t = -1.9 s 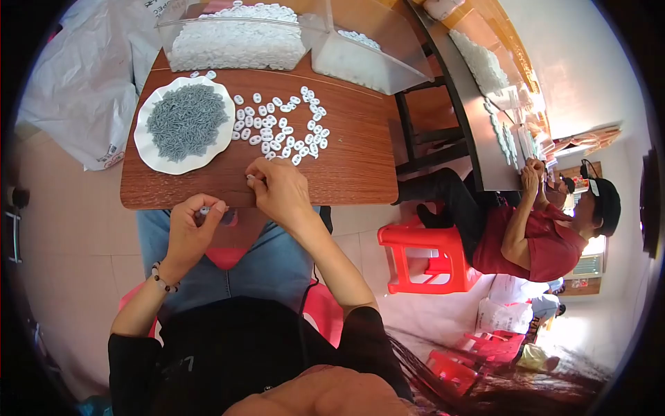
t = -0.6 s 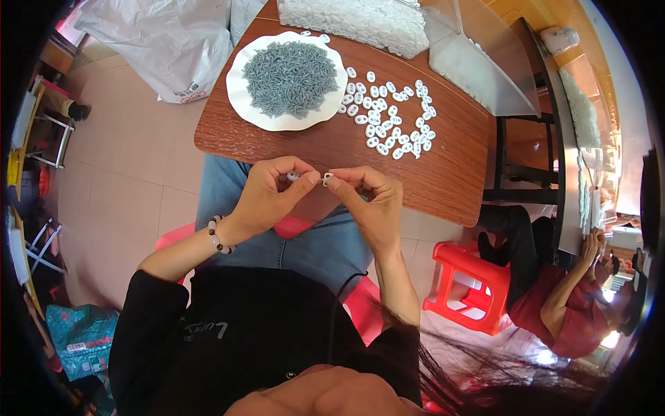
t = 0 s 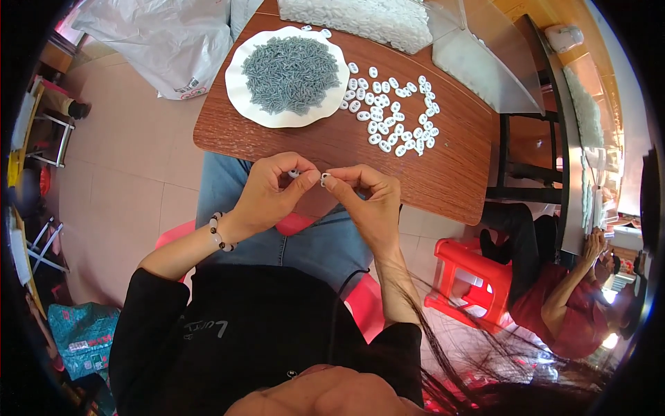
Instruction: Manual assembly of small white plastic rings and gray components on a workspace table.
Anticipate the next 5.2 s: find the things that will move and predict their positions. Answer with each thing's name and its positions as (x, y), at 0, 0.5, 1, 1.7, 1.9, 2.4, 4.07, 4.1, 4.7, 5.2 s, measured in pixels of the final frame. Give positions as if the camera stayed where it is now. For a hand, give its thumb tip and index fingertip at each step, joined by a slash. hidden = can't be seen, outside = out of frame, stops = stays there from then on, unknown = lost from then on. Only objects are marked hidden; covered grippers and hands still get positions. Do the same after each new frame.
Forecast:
white oval two-hole plastic shell: (294, 174) (292, 174) (292, 173) (292, 174) (292, 174) (293, 173) (292, 170) (292, 170) (292, 171) (307, 157)
small white plastic ring insert: (325, 180) (323, 177) (322, 177) (323, 178) (323, 177) (324, 175) hidden hidden (327, 173) (363, 163)
small gray spring: hidden hidden hidden hidden hidden hidden (320, 175) (320, 175) (320, 173) (354, 160)
left hand: (317, 178)/(315, 178) (314, 176)/(313, 179) (314, 174)/(311, 178) (314, 177)/(310, 180) (314, 177)/(310, 179) (315, 176)/(311, 178) (314, 170)/(319, 173) (314, 171)/(319, 174) (313, 170)/(318, 176) (307, 158)/(317, 147)

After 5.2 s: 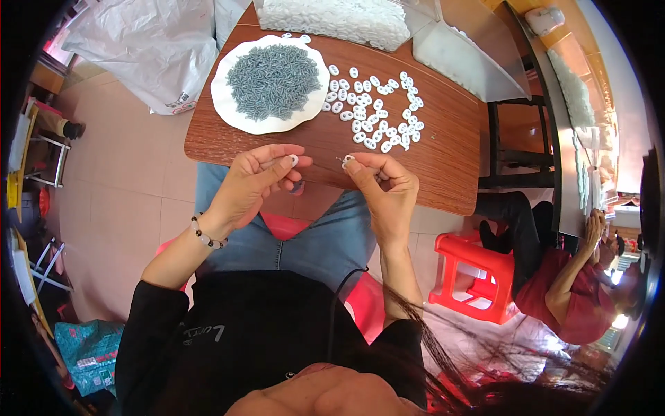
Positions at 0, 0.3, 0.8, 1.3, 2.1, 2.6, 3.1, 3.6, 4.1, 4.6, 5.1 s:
white oval two-hole plastic shell: (293, 160) (303, 165) (307, 169) (308, 170) (312, 172) (314, 180) (320, 181) (322, 193) (322, 202) stops
small white plastic ring insert: (347, 161) (345, 164) (329, 174) (328, 177) (326, 177) (319, 185) (326, 187) (321, 202) (318, 210) (320, 213) hidden
small gray spring: (339, 159) (336, 163) (320, 171) (320, 177) (320, 177) hidden hidden hidden hidden hidden hidden
left hand: (292, 161)/(302, 149) (293, 165)/(307, 157) (296, 169)/(308, 163) (297, 170)/(307, 164) (300, 175)/(310, 166) (304, 181)/(313, 175) (307, 185)/(317, 179) (310, 190)/(317, 198) (311, 200)/(319, 207) (315, 206)/(317, 213) (315, 206)/(320, 212)
right hand: (352, 166)/(351, 157) (349, 170)/(349, 161) (336, 177)/(334, 170) (333, 180)/(332, 173) (331, 179)/(332, 174) (321, 188)/(323, 174) (324, 192)/(327, 172) (314, 207)/(317, 168) (310, 223)/(308, 184) (311, 224)/(310, 186) (313, 222)/(314, 190)

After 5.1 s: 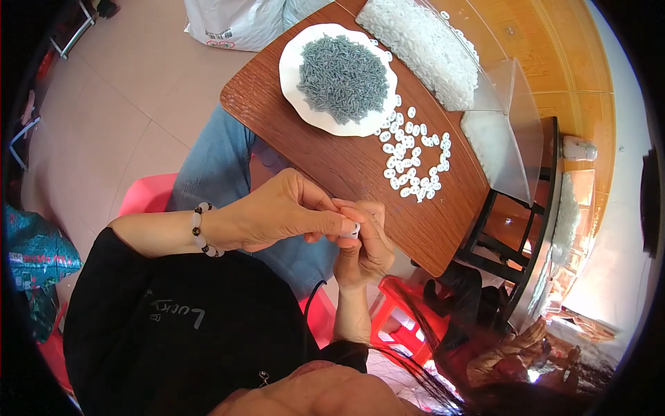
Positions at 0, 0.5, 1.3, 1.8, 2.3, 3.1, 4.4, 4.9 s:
white oval two-hole plastic shell: (353, 230) (353, 231) (350, 218) (358, 209) (370, 196) (379, 215) hidden hidden
left hand: (345, 227)/(344, 233) (345, 227)/(344, 236) (346, 212)/(343, 225) (349, 203)/(349, 212) (364, 194)/(367, 193) (371, 210)/(370, 213) (514, 124)/(504, 108) (429, 172)/(436, 165)
right hand: (339, 242)/(342, 207) (341, 240)/(340, 208) (338, 217)/(342, 200) (350, 221)/(352, 186) (391, 217)/(387, 187) (391, 226)/(379, 196) (432, 194)/(417, 182) (433, 192)/(417, 187)

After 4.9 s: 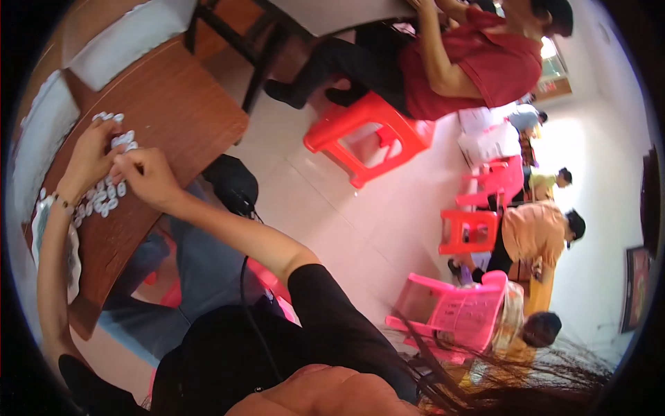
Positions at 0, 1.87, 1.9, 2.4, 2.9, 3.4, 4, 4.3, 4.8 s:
left hand: (121, 145)/(116, 136) (95, 170)/(96, 162) (93, 169)/(94, 162) (92, 185)/(89, 166) (92, 177)/(95, 171) (91, 211)/(90, 193) (86, 195)/(89, 191) (67, 220)/(73, 211) (97, 263)/(104, 251)
right hand: (121, 159)/(120, 176) (115, 166)/(116, 185) (115, 166)/(116, 186) (116, 166)/(118, 188) (116, 165)/(118, 185) (113, 165)/(117, 185) (116, 163)/(118, 185) (114, 169)/(111, 182) (113, 242)/(96, 225)

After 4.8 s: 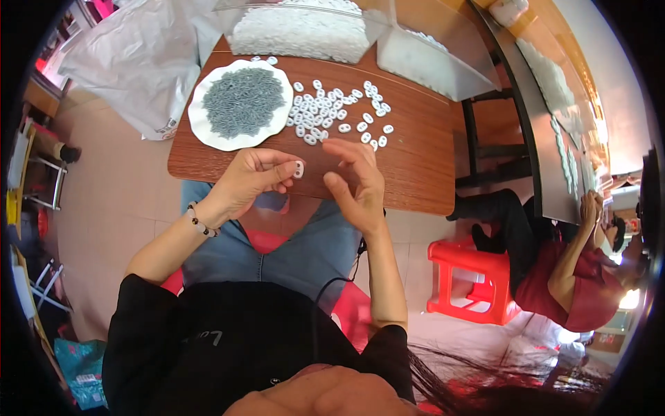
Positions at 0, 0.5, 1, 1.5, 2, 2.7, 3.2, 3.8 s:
white oval two-hole plastic shell: (298, 168) (298, 180) (303, 176) (302, 175) (301, 170) (312, 160) stops
left hand: (292, 164)/(300, 163) (292, 175)/(300, 178) (291, 171)/(303, 178) (290, 170)/(300, 175) (294, 168)/(301, 173) (240, 115)/(236, 110) (240, 93)/(234, 101) (302, 167)/(294, 186)
right hand: (327, 174)/(329, 148) (296, 193)/(301, 168) (302, 185)/(309, 168) (300, 186)/(305, 166) (303, 180)/(306, 164) (315, 170)/(321, 153) (318, 167)/(323, 155) (317, 175)/(317, 165)

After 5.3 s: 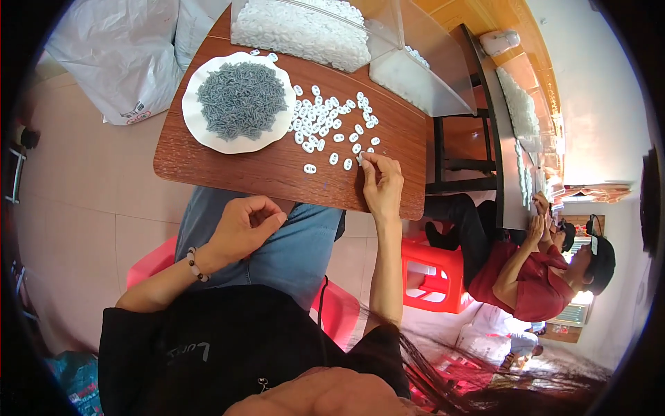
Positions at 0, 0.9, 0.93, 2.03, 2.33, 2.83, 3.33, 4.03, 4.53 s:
small white plastic ring insert: hidden hidden hidden (329, 195) (310, 201) (308, 197) (313, 197) (310, 198) (308, 198)
left hand: (281, 219)/(279, 222) (278, 225)/(274, 224) (278, 224)/(274, 223) (281, 218)/(278, 218) (292, 204)/(291, 206) (294, 198)/(292, 200) (295, 199)/(293, 201) (302, 197)/(301, 201) (301, 195)/(300, 201)
right hand: (367, 162)/(367, 158) (350, 115)/(347, 105) (351, 114)/(347, 105) (335, 194)/(331, 189) (315, 203)/(313, 199) stops

